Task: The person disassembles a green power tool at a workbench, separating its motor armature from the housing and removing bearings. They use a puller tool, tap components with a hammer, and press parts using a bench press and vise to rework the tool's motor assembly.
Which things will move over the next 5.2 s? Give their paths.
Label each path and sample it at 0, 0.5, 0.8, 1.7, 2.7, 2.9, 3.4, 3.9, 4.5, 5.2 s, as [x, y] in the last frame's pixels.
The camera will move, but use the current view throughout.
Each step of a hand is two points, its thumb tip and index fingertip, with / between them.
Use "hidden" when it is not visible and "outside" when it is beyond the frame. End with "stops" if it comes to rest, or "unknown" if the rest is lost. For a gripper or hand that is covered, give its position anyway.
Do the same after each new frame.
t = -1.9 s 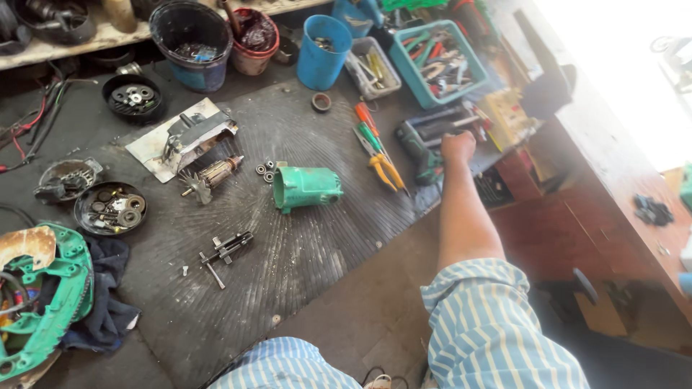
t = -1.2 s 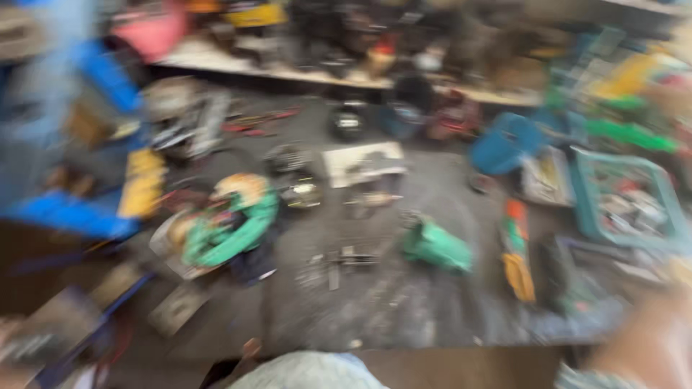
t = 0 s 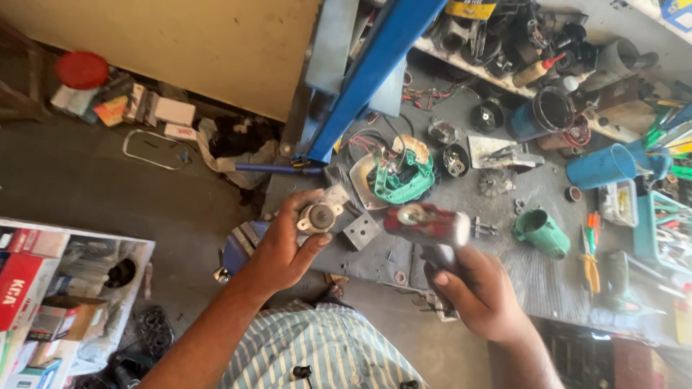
red-headed hammer: [432, 240] [352, 221] [524, 206] [618, 303] [640, 338] [418, 243] [468, 267] [485, 279] [414, 285] [396, 335]
gear spindle with bearing flange: [318, 217] [306, 220] [313, 217] [317, 216] [314, 223] [314, 224] [317, 229] [314, 210] [276, 274] [334, 299]
left hand: [330, 240]/[319, 199] [319, 236]/[309, 198] [321, 235]/[312, 198] [324, 235]/[315, 197] [320, 242]/[313, 207] [321, 244]/[314, 206] [330, 249]/[322, 206] [314, 229]/[312, 186] [297, 290]/[283, 250] [340, 327]/[344, 277]
right hand: [438, 277]/[435, 267] [372, 260]/[383, 243] [441, 251]/[443, 235] [521, 280]/[519, 297] [559, 317]/[570, 293] [374, 268]/[396, 245] [458, 303]/[437, 290] [478, 309]/[456, 299] [413, 315]/[400, 310] [390, 359]/[388, 326]

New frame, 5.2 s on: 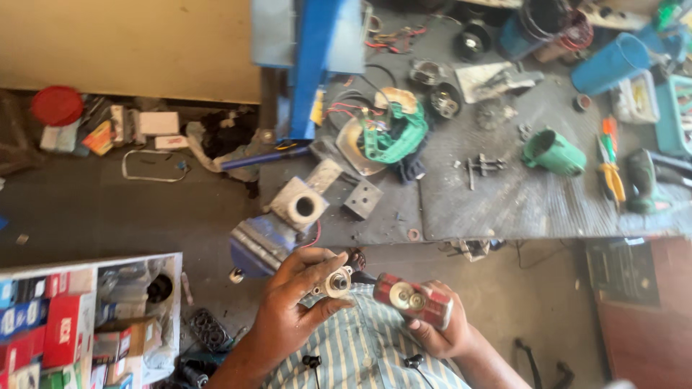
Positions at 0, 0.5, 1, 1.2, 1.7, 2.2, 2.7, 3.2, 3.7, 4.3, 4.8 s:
red-headed hammer: [409, 299] [486, 266] [533, 233] [679, 272] [578, 234] [515, 202] [509, 194] [493, 207] [493, 198] stops
gear spindle with bearing flange: [336, 282] [477, 208] [566, 171] [576, 159] [570, 169] [557, 167] [551, 176] [587, 192] [613, 215] [600, 218] [594, 219]
left hand: [349, 307]/[341, 259] [480, 217]/[473, 196] [574, 179]/[556, 164] [587, 170]/[566, 153] [574, 165]/[555, 154] [569, 175]/[549, 158] [563, 191]/[548, 160] [591, 207]/[585, 181] [622, 225]/[619, 197] [611, 230]/[606, 207] [605, 231]/[600, 209]
right hand: [409, 323]/[401, 292] [525, 278]/[508, 267] [588, 237]/[571, 229] outside [621, 227]/[593, 217] [574, 211]/[563, 203] [558, 202]/[556, 198] [541, 208]/[544, 192] [622, 238]/[603, 205] [605, 227]/[579, 213] [599, 227]/[576, 214]

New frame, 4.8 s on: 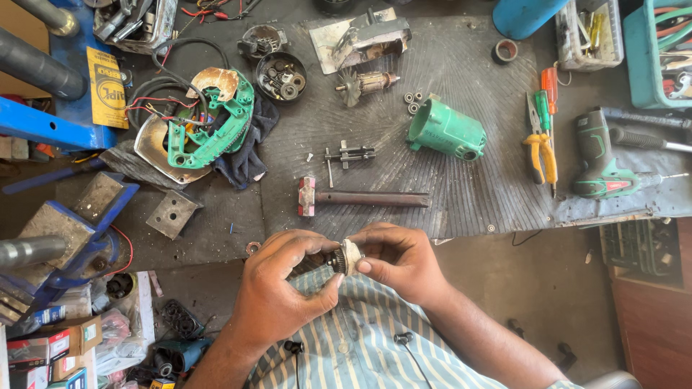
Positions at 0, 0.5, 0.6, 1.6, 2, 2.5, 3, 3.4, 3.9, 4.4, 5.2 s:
gear spindle with bearing flange: [345, 257] [347, 254] [347, 254] [351, 246] [344, 240] [316, 259] [281, 285] [277, 292] [350, 263] [491, 204] [548, 178]
metal bearing puller: [348, 155] [348, 155] [348, 155] [348, 155] [348, 155] [348, 155] [348, 155] [348, 155] [348, 155] [358, 152] [453, 216]
left hand: [339, 280]/[331, 248] [339, 276]/[330, 245] [340, 277]/[332, 244] [356, 363]/[370, 363] [359, 350]/[379, 346] [272, 295]/[275, 265] [262, 316]/[268, 275] [253, 315]/[256, 281] [335, 279]/[338, 251] [399, 160]/[397, 124] [512, 198]/[498, 184]
right hand: [362, 265]/[350, 242] [363, 261]/[351, 240] [362, 261]/[351, 240] [366, 250]/[357, 232] [359, 245]/[353, 226] [339, 254]/[338, 239] [297, 298]/[300, 267] [291, 305]/[297, 274] [358, 277]/[361, 246] [495, 220]/[489, 191] [549, 195]/[543, 168]

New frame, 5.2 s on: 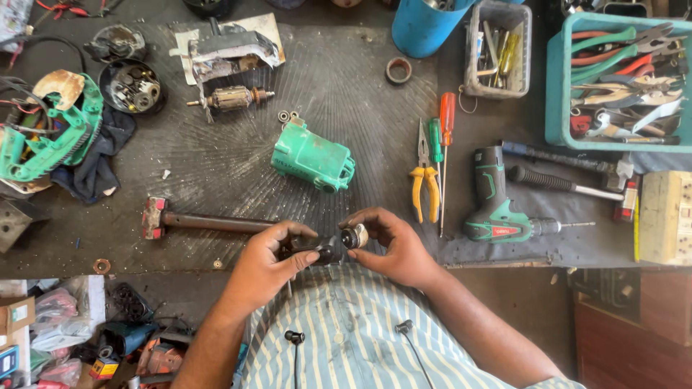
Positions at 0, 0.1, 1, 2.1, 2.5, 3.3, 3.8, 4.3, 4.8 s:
gear spindle with bearing flange: [355, 236] [354, 235] [351, 228] [359, 224] [365, 215] [377, 206] [373, 212] [376, 209] [369, 210]
metal bearing puller: [314, 251] [319, 248] [319, 236] [326, 228] [331, 224] [336, 216] [331, 224] stops
left hand: [313, 255]/[310, 235] [315, 250]/[310, 228] [331, 227]/[321, 217] [338, 231]/[328, 216] [333, 229]/[318, 201] [258, 265]/[251, 272] [234, 258]/[242, 276] [228, 243]/[237, 263] [271, 225]/[283, 204]
right hand: [352, 256]/[350, 224] [353, 255]/[350, 223] [352, 253]/[347, 214] [349, 248]/[349, 209] [350, 239]/[356, 202] [357, 229]/[371, 194] [355, 234]/[366, 200] [356, 232]/[368, 197] [350, 233]/[360, 199]

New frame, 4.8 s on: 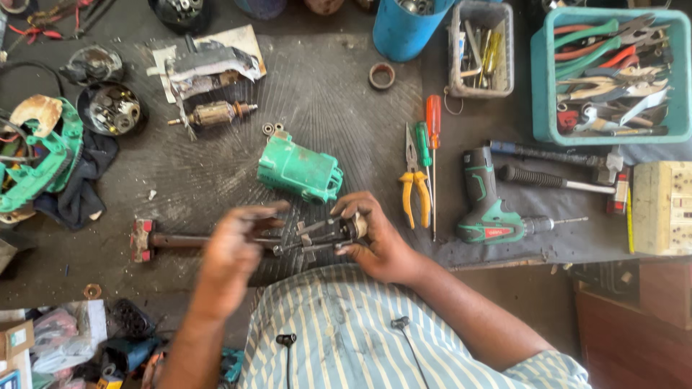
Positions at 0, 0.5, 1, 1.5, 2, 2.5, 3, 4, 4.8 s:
gear spindle with bearing flange: [355, 226] [354, 224] [352, 226] [352, 226] [351, 226] [347, 231] [346, 237] [349, 259] outside
metal bearing puller: [317, 236] [319, 232] [320, 231] [321, 232] [323, 236] [319, 241] [318, 244] [308, 274] outside
left hand: [252, 252]/[265, 227] [315, 245]/[311, 218] [318, 244]/[312, 219] [318, 243]/[313, 218] [332, 258]/[322, 216] [327, 257]/[319, 217] [324, 263]/[316, 223] [221, 305]/[246, 319] outside
right hand: [337, 250]/[345, 215] [337, 255]/[343, 209] [339, 254]/[343, 211] [340, 254]/[340, 209] [343, 250]/[340, 212] [340, 255]/[335, 214] [341, 258]/[331, 215] [339, 286]/[332, 245] outside

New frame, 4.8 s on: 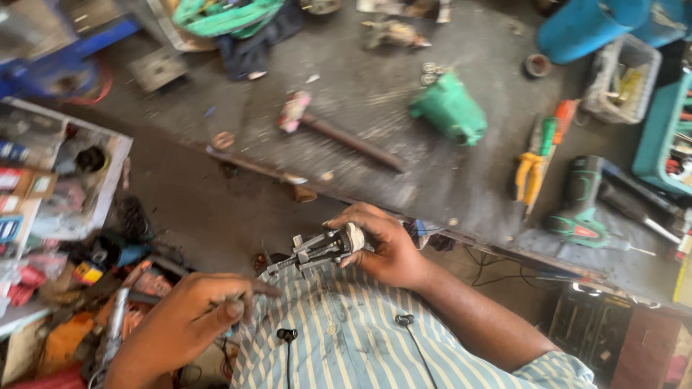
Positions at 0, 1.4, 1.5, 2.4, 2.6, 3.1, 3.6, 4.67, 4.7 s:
gear spindle with bearing flange: [349, 239] outside outside outside outside outside outside outside outside
metal bearing puller: [306, 254] outside outside outside outside outside outside outside outside
left hand: [236, 306]/[256, 295] outside outside outside outside outside outside outside outside
right hand: [337, 266]/[332, 226] outside outside outside outside outside outside outside outside

